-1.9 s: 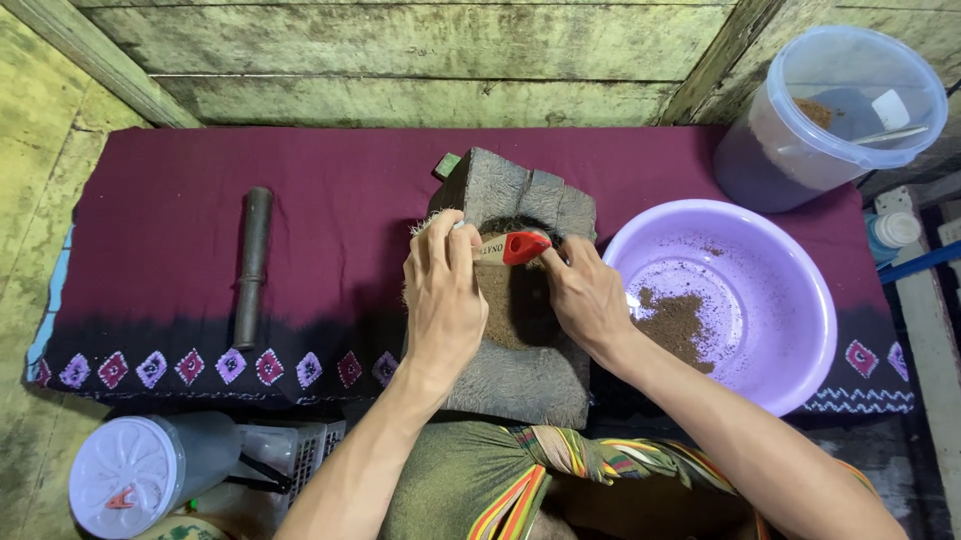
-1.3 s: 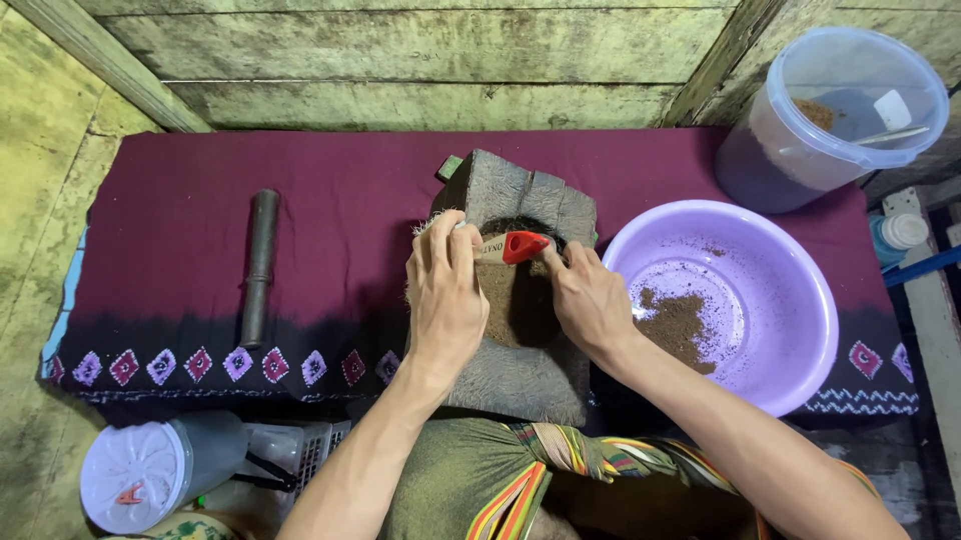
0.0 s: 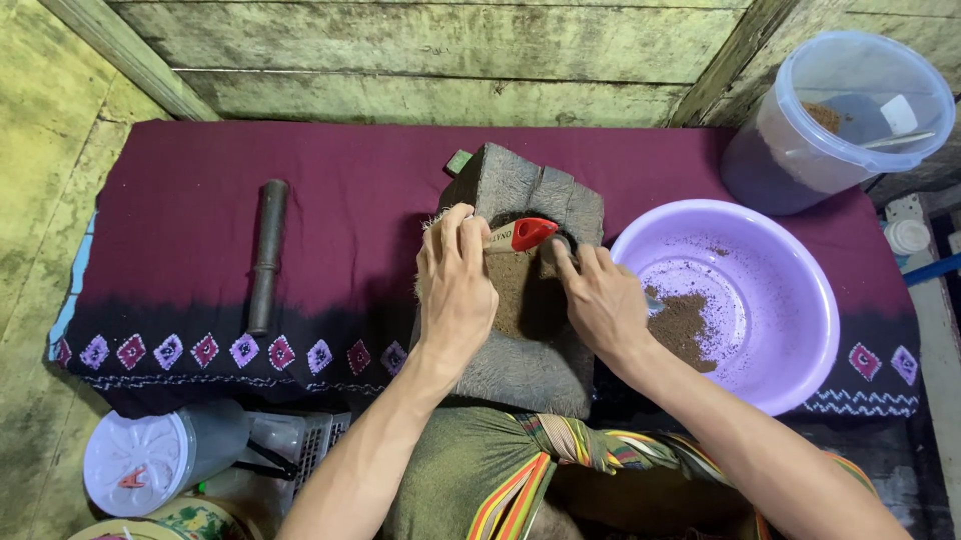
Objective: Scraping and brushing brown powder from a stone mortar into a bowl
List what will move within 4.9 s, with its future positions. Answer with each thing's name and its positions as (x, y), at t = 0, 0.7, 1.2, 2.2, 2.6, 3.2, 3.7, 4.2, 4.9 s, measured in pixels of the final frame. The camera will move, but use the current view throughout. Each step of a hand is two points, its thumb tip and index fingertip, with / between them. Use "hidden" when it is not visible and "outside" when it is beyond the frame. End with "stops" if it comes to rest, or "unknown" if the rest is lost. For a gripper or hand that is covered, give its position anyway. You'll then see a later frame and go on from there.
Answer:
metal spoon: (557, 247) (572, 295) (568, 294) (565, 274) (557, 251) (565, 260) (565, 273) (566, 294) (563, 255)
right hand: (576, 275)/(560, 244) (592, 306)/(573, 293) (588, 299)/(572, 291) (582, 283)/(566, 269) (576, 265)/(558, 246) (591, 276)/(570, 261) (583, 283)/(566, 274) (578, 302)/(568, 296) (577, 271)/(559, 258)

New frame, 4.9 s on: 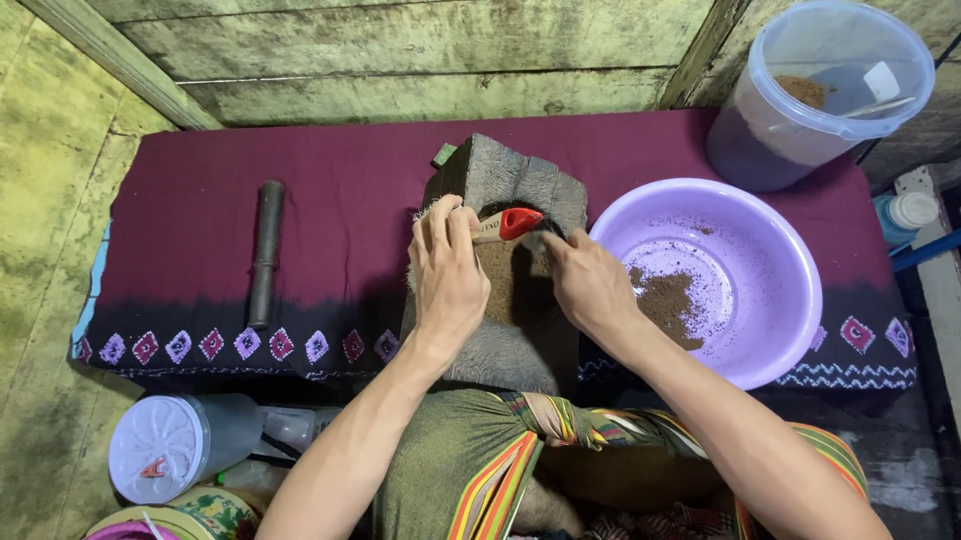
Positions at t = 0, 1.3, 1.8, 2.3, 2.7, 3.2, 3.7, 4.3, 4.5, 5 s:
metal spoon: (547, 239) (551, 277) (550, 273) (550, 261) (548, 257) (549, 252) (552, 264) (550, 275) (545, 258) (545, 256)
left hand: (456, 250)/(480, 233) (464, 264)/(485, 234) stops
right hand: (561, 254)/(544, 242) (567, 286)/(557, 283) (560, 282)/(560, 284) (559, 270)/(556, 268) (564, 270)/(558, 268) (564, 266)/(558, 263) (568, 278)/(562, 273) (574, 282)/(562, 281) (567, 265)/(551, 262) (567, 266)/(552, 256)

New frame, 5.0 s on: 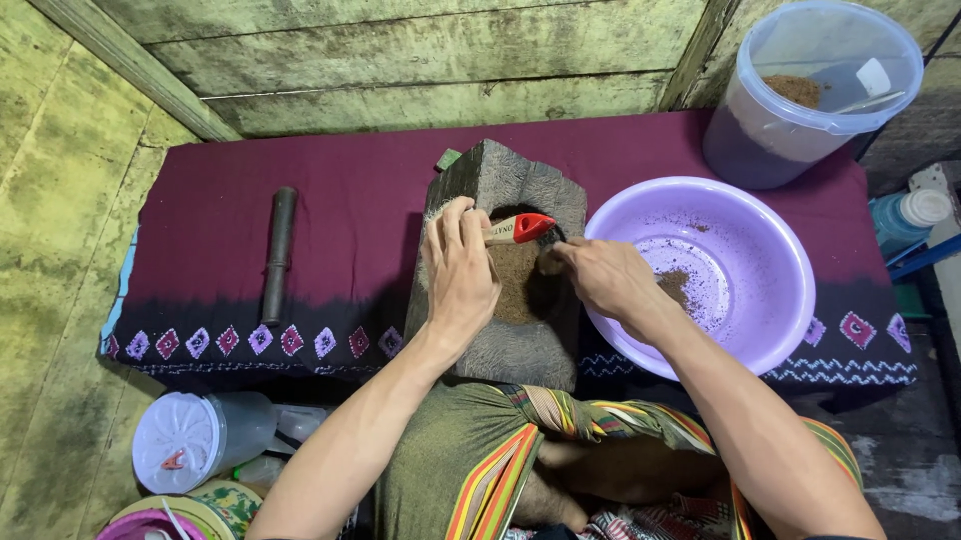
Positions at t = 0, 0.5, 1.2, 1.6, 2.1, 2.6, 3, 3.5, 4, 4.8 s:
metal spoon: (551, 255) (552, 258) (549, 246) (551, 247) (549, 253) (561, 274) (554, 267) (556, 280) (546, 245) (549, 246)
left hand: (472, 257)/(490, 231) (476, 254)/(489, 230) (483, 248)/(490, 229) (483, 248)/(488, 229) (484, 249)/(489, 231) (486, 249)/(490, 230) (487, 250)/(491, 230) (487, 247)/(490, 229) (495, 247)/(493, 230) (485, 253)/(491, 232)
right hand: (573, 263)/(559, 255) (567, 264)/(557, 264) (578, 254)/(561, 248) (580, 254)/(561, 255) (573, 259)/(553, 251) (581, 282)/(569, 282) (575, 274)/(559, 270) (576, 276)/(574, 292) (563, 256)/(549, 254) (564, 256)/(557, 260)

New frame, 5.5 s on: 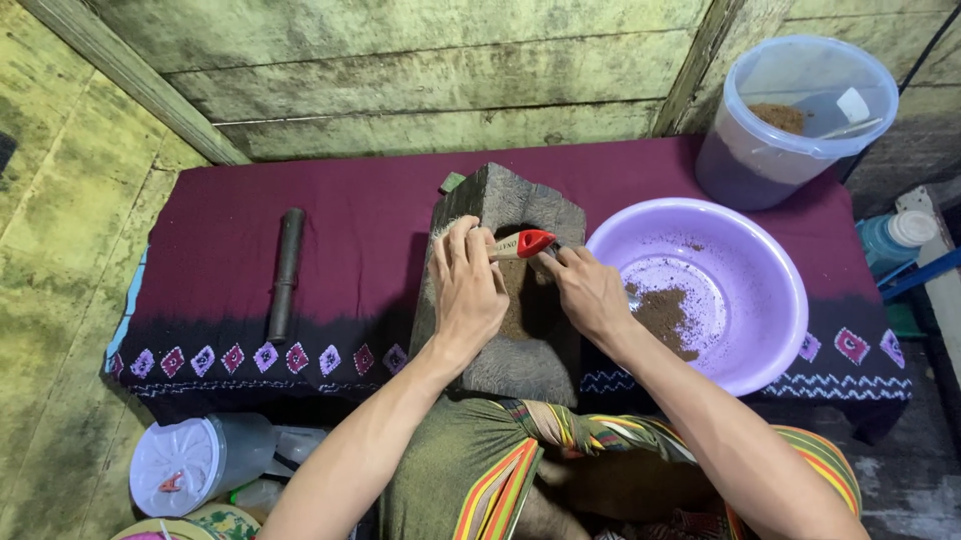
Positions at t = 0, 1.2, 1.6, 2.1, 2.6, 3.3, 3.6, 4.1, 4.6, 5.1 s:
metal spoon: (545, 260) (557, 261) (559, 296) (561, 274) (553, 261) (547, 296) (544, 301) (536, 303) (526, 315) (527, 305)
left hand: (489, 268)/(494, 248) (490, 267)/(494, 248) (492, 266)/(495, 248) (494, 265)/(495, 248) (499, 264)/(496, 246) (497, 263)/(495, 246) (487, 267)/(494, 247) (489, 265)/(492, 245) (479, 270)/(492, 250) (514, 275)/(523, 265)
right hand: (561, 268)/(543, 257) (572, 286)/(559, 282) (574, 306)/(559, 308) (577, 288)/(562, 277) (571, 271)/(557, 266) (568, 301)/(578, 316) (576, 299)/(583, 307) (561, 285)/(575, 300) (542, 322)/(559, 314) (543, 309)/(559, 307)

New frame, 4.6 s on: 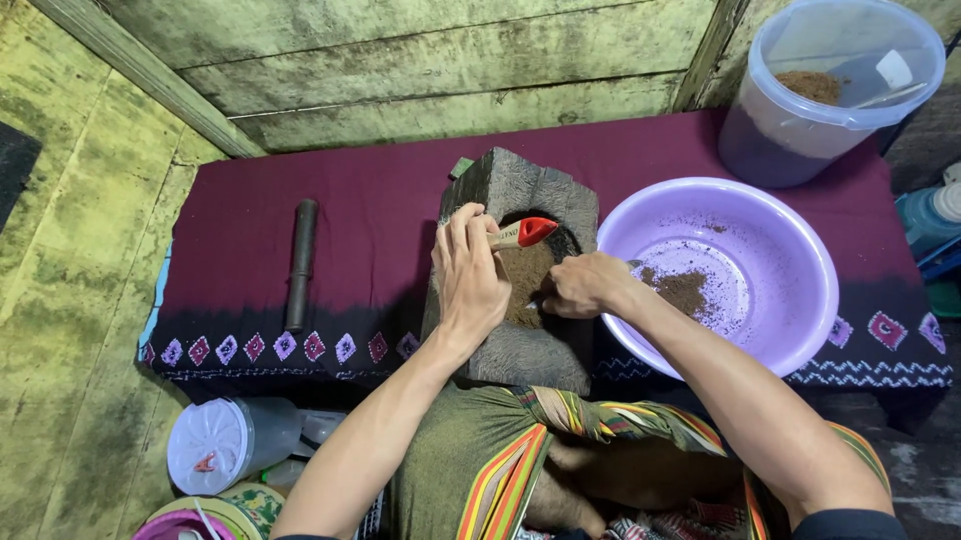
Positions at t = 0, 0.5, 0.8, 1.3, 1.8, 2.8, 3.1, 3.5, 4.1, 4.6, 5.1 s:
red-tipped wooden paintbrush: (500, 237) (502, 245) (566, 278) (573, 265) (507, 229) (480, 235) (479, 232) (471, 232) (463, 227) stops
metal spoon: (538, 301) (539, 291) (562, 271) (610, 228) (711, 252) (561, 251) (566, 256) (555, 253) (549, 250) (568, 256) (566, 261)
left hand: (484, 258)/(497, 237) (513, 263)/(522, 252) (562, 307)/(570, 281) (572, 300)/(572, 266) (528, 240)/(525, 220) (489, 232)/(481, 219) (493, 229)/(481, 219) (486, 223)/(469, 218) stops
right hand: (554, 308)/(572, 300) (554, 295)/(572, 292) (569, 270)/(568, 274) (610, 233)/(605, 243) (717, 256)/(720, 255) (585, 256)/(566, 253) (589, 266)/(577, 258) (583, 261)/(564, 259) (571, 256)/(552, 255) (583, 258)/(576, 264) (585, 267)/(579, 281)

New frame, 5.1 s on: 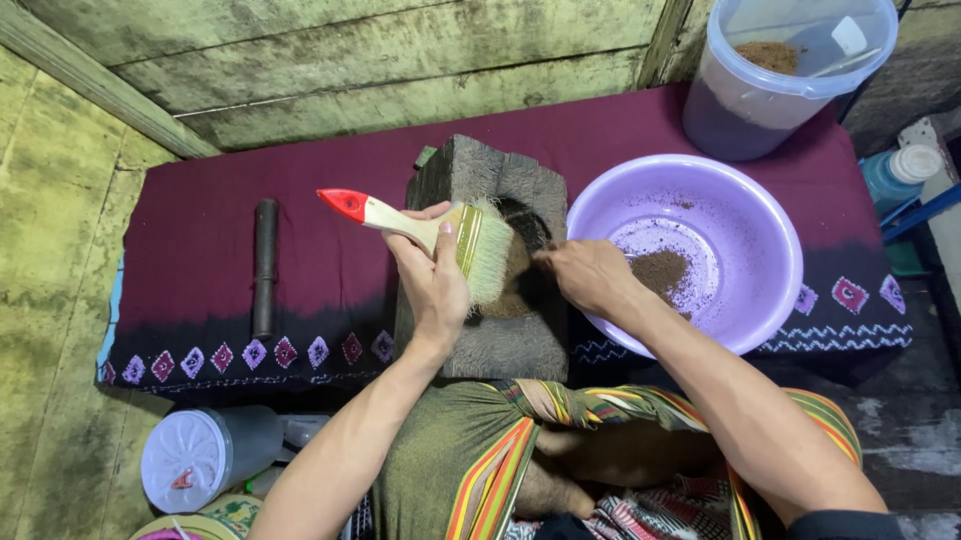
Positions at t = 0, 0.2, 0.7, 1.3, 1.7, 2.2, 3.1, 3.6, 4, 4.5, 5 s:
red-tipped wooden paintbrush: (425, 233) (428, 233) (428, 234) (431, 231) (454, 241) (540, 272) (483, 225) (518, 233) (508, 232) (406, 227) (405, 227)
metal spoon: (541, 255) (538, 242) (531, 269) (514, 293) (540, 267) (577, 232) (671, 229) (668, 247) (655, 228) (581, 246) (523, 223)
left hand: (447, 223)/(429, 219) (446, 222)/(430, 218) (449, 222)/(431, 220) (452, 224)/(433, 218) (473, 233)/(460, 216) (543, 295)/(527, 277) (503, 229)/(490, 232) (532, 241)/(527, 221) (526, 241)/(514, 236) (424, 207)/(413, 201) (392, 204)/(394, 211)
right hand: (560, 260)/(555, 274) (564, 255)/(549, 250) (558, 275)/(566, 288) (545, 298)/(556, 293) (534, 296)/(541, 290) (580, 234)/(589, 245) (703, 240)/(701, 239) (688, 240)/(678, 228) (683, 235)/(681, 235) (587, 262)/(601, 242) (545, 251)/(545, 243)

